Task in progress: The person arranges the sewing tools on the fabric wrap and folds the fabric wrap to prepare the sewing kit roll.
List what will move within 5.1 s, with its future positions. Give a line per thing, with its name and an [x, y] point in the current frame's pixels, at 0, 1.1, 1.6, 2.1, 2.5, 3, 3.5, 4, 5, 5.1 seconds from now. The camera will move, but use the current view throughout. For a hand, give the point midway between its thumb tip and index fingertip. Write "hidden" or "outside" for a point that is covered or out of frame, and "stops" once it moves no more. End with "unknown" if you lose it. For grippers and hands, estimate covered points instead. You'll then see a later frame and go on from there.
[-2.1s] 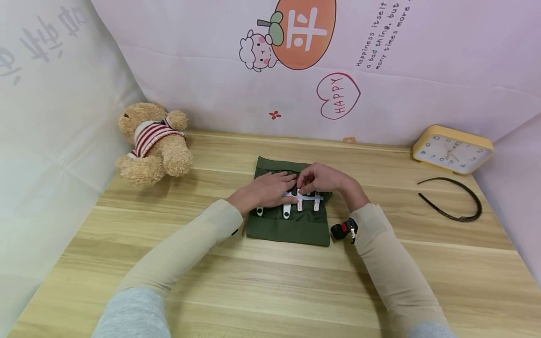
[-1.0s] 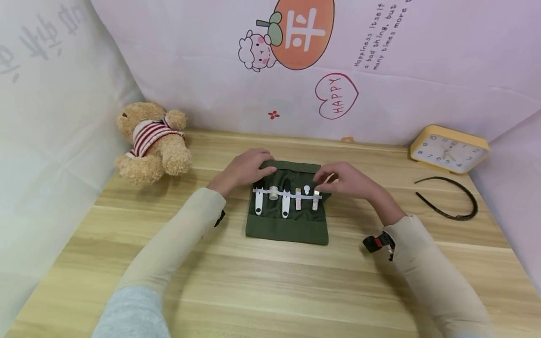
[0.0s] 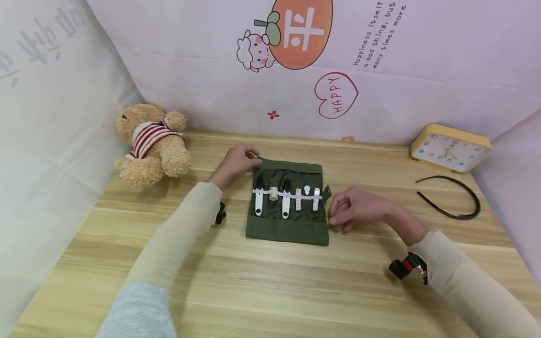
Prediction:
green fabric sewing kit wrap: [288, 201] [288, 201] [290, 200] [289, 197] [288, 195] [289, 190] [285, 189] stops
left hand: [266, 159] [264, 161] [256, 165] [250, 172] [246, 178] [243, 184] [241, 191] [241, 199] [246, 209] [245, 208]
right hand: [337, 222] [335, 232] [340, 219] [343, 210] [344, 196] [344, 178] [339, 172] [334, 163] [327, 161] [328, 161]

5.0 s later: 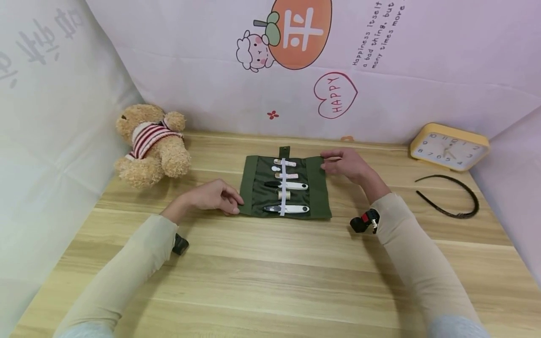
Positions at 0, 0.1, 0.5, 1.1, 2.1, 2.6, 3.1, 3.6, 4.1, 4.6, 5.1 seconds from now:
left hand: [246, 208] [245, 208] [251, 201] [261, 208] [264, 214] [261, 211] [259, 211] [262, 194] [270, 195] [284, 203] [284, 202]
right hand: [327, 161] [327, 160] [326, 168] [319, 204] [316, 217] [318, 217] [322, 221] [321, 199] [318, 197] [315, 195] [295, 206]

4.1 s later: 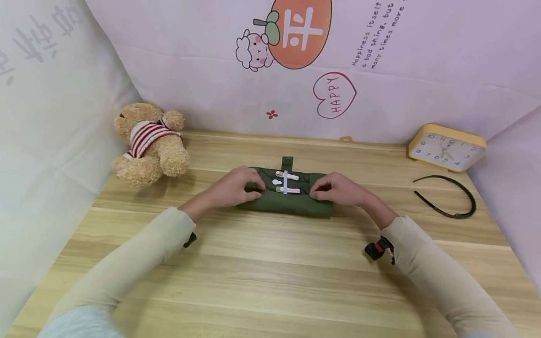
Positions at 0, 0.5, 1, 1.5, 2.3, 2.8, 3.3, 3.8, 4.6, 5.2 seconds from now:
left hand: [269, 194] [283, 203] [282, 202] [284, 203] [282, 193] stops
right hand: [317, 196] [314, 194] [294, 205] [294, 200] [293, 190] [292, 194] [293, 190] [292, 179] [293, 170] [293, 169]

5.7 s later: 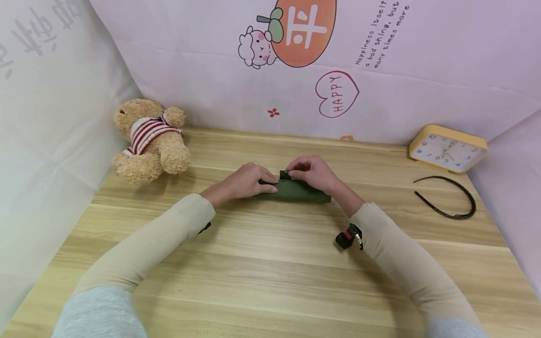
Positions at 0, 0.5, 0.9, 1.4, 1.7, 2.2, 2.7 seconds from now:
right hand: [293, 172] [291, 177] [291, 178] [289, 185] stops

